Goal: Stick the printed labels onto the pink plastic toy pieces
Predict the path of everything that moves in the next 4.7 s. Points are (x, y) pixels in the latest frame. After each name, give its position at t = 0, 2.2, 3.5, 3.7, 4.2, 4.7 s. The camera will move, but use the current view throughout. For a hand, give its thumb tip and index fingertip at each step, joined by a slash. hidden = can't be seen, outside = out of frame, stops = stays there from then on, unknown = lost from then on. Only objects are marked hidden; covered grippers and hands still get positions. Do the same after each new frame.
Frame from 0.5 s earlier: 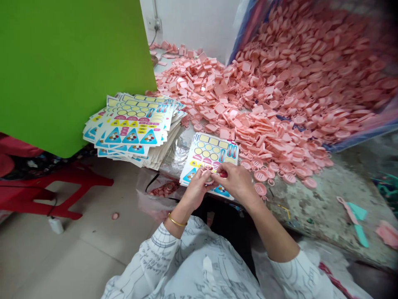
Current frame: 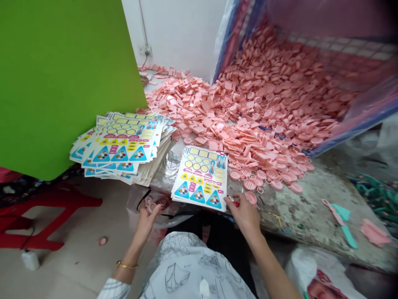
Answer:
printed sticker sheet: (201, 177) (120, 140) (123, 143) stops
small red sticker-lifting tool: (235, 200) (245, 211) hidden hidden hidden hidden
rectangular pink toy piece: hidden hidden hidden (221, 143) (197, 187) (189, 169)
left hand: (160, 204)/(151, 199) (104, 122)/(93, 118) (201, 237)/(205, 236) (188, 223)/(193, 212) (199, 183)/(202, 178) (191, 166)/(191, 163)
right hand: (226, 197)/(233, 197) (245, 215)/(241, 213) (211, 147)/(212, 146) (220, 146)/(219, 147) (200, 176)/(198, 172) (200, 153)/(200, 153)

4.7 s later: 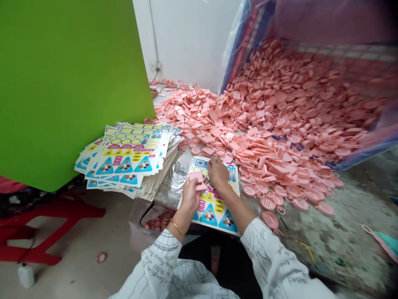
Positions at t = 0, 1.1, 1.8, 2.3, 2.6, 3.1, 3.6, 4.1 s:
small red sticker-lifting tool: hidden hidden hidden (230, 198) (229, 207) (228, 209) stops
rectangular pink toy piece: (198, 181) (198, 181) (198, 180) (204, 201) (206, 206) (206, 209) stops
blue heart sticker: (200, 164) (200, 164) (204, 176) (208, 193) (206, 201) (205, 204) stops
left hand: (201, 178)/(200, 174) (200, 179)/(199, 175) (202, 179)/(200, 174) (192, 188)/(207, 188) (192, 193)/(208, 193) (194, 195)/(208, 195) stops

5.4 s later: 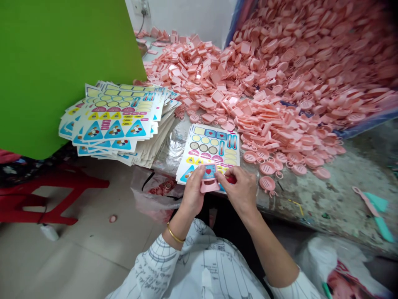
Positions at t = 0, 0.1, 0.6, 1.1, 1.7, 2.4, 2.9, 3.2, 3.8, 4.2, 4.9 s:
small red sticker-lifting tool: (229, 176) (230, 178) (266, 205) outside (319, 209) (226, 196) hidden hidden hidden hidden hidden
rectangular pink toy piece: (209, 179) (210, 180) (212, 192) hidden hidden hidden hidden hidden hidden hidden hidden
blue heart sticker: (209, 172) (210, 173) (209, 183) hidden hidden hidden hidden hidden hidden hidden hidden
rectangular pink toy piece: hidden hidden hidden hidden hidden (229, 175) (211, 151) stops
blue heart sticker: (210, 133) (210, 133) (210, 133) (210, 133) (210, 133) (210, 133) (210, 133) (210, 133) (210, 133) (210, 133) (220, 114)
left hand: (205, 166)/(209, 166) (206, 168)/(210, 168) (228, 187)/(218, 181) unknown
right hand: (218, 172)/(226, 179) (219, 173)/(227, 181) (257, 199)/(260, 200) (395, 211)/(377, 209) (295, 144)/(296, 143) (223, 197)/(222, 188) (224, 132)/(222, 133) (220, 133)/(218, 134) (221, 133)/(218, 134) (220, 135)/(218, 137) (229, 117)/(234, 127)

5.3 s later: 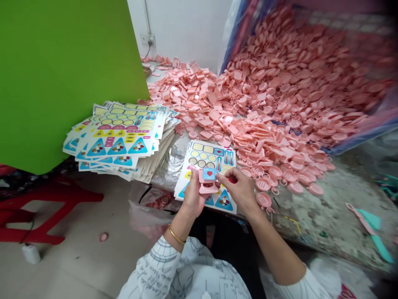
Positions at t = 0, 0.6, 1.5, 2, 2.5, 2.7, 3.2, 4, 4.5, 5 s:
small red sticker-lifting tool: (231, 177) (229, 182) (230, 189) (299, 208) (304, 161) hidden hidden hidden hidden hidden
rectangular pink toy piece: (208, 181) (209, 186) (211, 191) (236, 208) hidden hidden hidden hidden hidden hidden
blue heart sticker: (210, 174) (209, 179) (211, 184) (237, 201) hidden hidden hidden hidden hidden hidden
rectangular pink toy piece: hidden hidden hidden hidden hidden hidden (251, 181) (213, 170) stops
left hand: (195, 167)/(211, 169) (198, 170)/(212, 173) (210, 179)/(211, 179) (250, 207)/(240, 201) unknown
right hand: (218, 174)/(225, 181) (216, 179)/(225, 186) (218, 185)/(226, 191) (282, 199)/(282, 201) (297, 160)/(295, 155) (282, 154)/(280, 148) (253, 176)/(250, 173) (229, 153)/(228, 154) (229, 155)/(227, 156) (222, 144)/(230, 148)

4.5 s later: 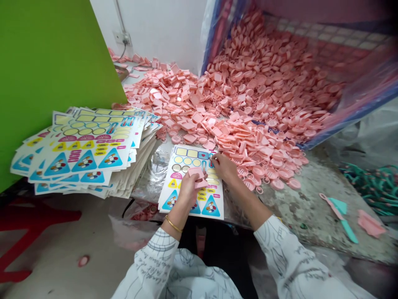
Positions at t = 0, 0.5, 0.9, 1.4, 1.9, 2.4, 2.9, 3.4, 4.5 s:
small red sticker-lifting tool: hidden hidden (229, 173) (225, 188) (225, 190) (227, 194) (318, 223) (310, 235) hidden
rectangular pink toy piece: (198, 177) (198, 178) (202, 183) (204, 191) (205, 192) (207, 195) (229, 213) hidden hidden
blue heart sticker: (203, 155) (204, 153) (207, 168) (203, 184) (203, 185) (207, 188) (228, 204) hidden hidden
round pink toy piece with loop: (250, 200) (250, 200) (250, 200) (250, 200) (250, 200) (250, 200) (250, 200) (250, 200) (301, 201)
left hand: (201, 176)/(200, 169) (201, 176)/(200, 170) (197, 170)/(206, 172) (189, 173)/(206, 177) (194, 176)/(205, 178) (203, 180)/(208, 181) (243, 212)/(233, 206) outside (232, 234)/(229, 228)
right hand: (214, 159)/(212, 160) (207, 148)/(215, 152) (216, 169)/(224, 176) (212, 185)/(220, 192) (212, 187)/(219, 193) (213, 189)/(221, 195) (298, 212)/(296, 212) (300, 227)/(292, 221) (294, 199)/(297, 194)

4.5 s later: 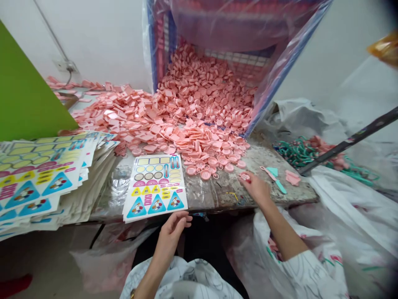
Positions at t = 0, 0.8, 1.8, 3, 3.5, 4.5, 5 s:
small red sticker-lifting tool: hidden (218, 192) hidden hidden (154, 176) (151, 177) (150, 178)
round pink toy piece with loop: (245, 177) (243, 174) (291, 174) (283, 191) (283, 191) (283, 191) hidden
round pink toy piece: hidden (209, 187) (165, 206) (149, 199) (127, 197) (132, 193) (133, 193)
left hand: (188, 216)/(189, 214) (186, 201)/(189, 195) (166, 199)/(166, 195) (153, 194)/(150, 193) (132, 191)/(130, 191) (136, 188)/(133, 190) (137, 188)/(134, 188)
right hand: (241, 177)/(243, 173) (205, 191)/(211, 184) (266, 175)/(273, 171) (176, 184)/(173, 179) (150, 176)/(152, 180) (149, 176)/(148, 178) (145, 178)/(150, 179)

